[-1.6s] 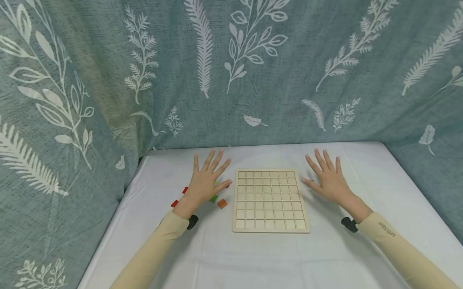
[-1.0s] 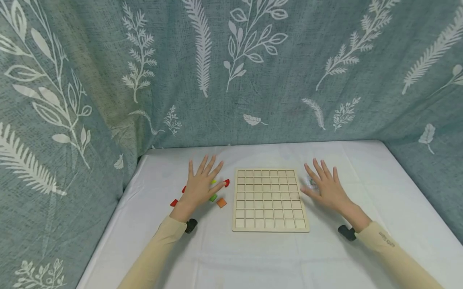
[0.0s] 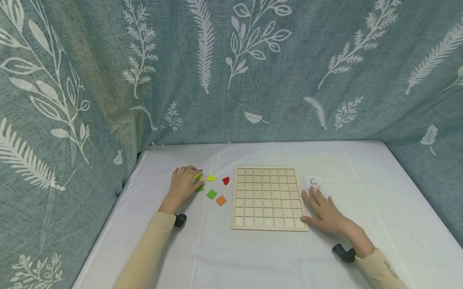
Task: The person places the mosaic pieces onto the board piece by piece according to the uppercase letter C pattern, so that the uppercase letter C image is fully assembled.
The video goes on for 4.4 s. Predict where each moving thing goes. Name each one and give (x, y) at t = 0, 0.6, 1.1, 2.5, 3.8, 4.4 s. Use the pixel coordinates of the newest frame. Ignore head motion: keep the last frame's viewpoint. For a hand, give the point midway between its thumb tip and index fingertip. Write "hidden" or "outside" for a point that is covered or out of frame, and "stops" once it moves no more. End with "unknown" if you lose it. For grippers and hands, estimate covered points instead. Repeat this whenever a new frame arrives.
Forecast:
yellow quarter-circle mosaic piece: (198, 176) (198, 176) (199, 177) (225, 179) (246, 178) (252, 176)
left hand: (196, 175) (190, 176) (191, 177) (217, 180) (237, 179) (243, 178)

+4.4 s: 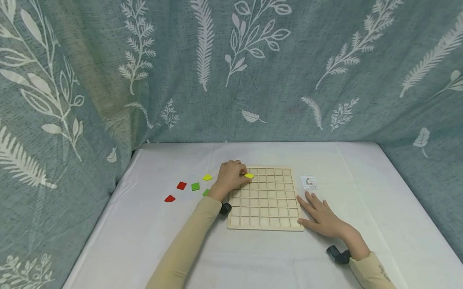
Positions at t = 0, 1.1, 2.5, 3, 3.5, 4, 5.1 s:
left hand: (240, 177) (243, 177) (239, 176) (228, 179) (217, 182) (201, 184) (173, 185)

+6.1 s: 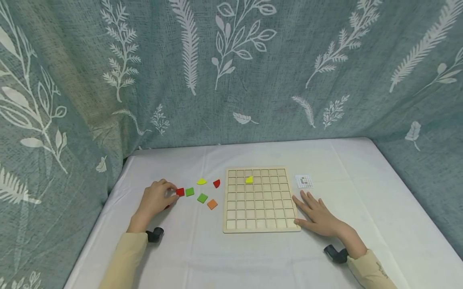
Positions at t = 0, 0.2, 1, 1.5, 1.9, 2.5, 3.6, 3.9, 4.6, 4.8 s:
red square mosaic piece: (180, 192) (183, 192) (199, 190) (208, 190) (215, 190) (227, 188) (245, 187) (249, 185) (256, 181) (256, 180)
left hand: (170, 191) (173, 191) (189, 190) (197, 189) (204, 188) (216, 187) (233, 186) (238, 184) (245, 180) (246, 179)

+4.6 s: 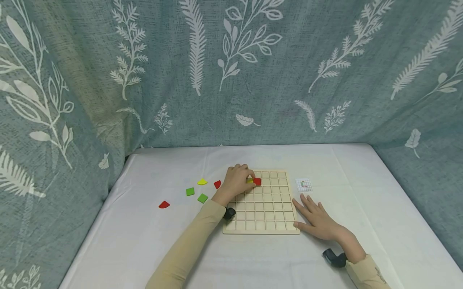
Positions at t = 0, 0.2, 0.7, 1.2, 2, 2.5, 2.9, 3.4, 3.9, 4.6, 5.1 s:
left hand: (246, 181) (247, 180) (247, 181) (245, 180) (232, 180) (215, 181) (202, 181) (196, 181) stops

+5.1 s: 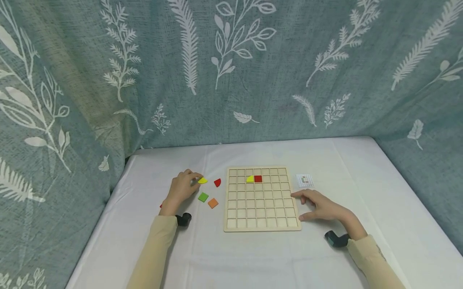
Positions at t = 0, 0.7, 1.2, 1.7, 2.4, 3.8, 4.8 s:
yellow quarter-circle mosaic piece: (203, 181) (204, 182) (211, 180) (219, 180) (234, 181) (259, 180) (263, 181)
left hand: (193, 180) (195, 180) (202, 180) (210, 181) (225, 182) (249, 182) (252, 180)

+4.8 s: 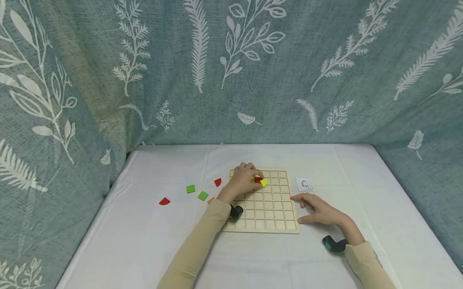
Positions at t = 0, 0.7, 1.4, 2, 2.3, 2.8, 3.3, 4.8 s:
left hand: (254, 181) (257, 180) (258, 180) (256, 180) (253, 179) (245, 179) (234, 176) (190, 178)

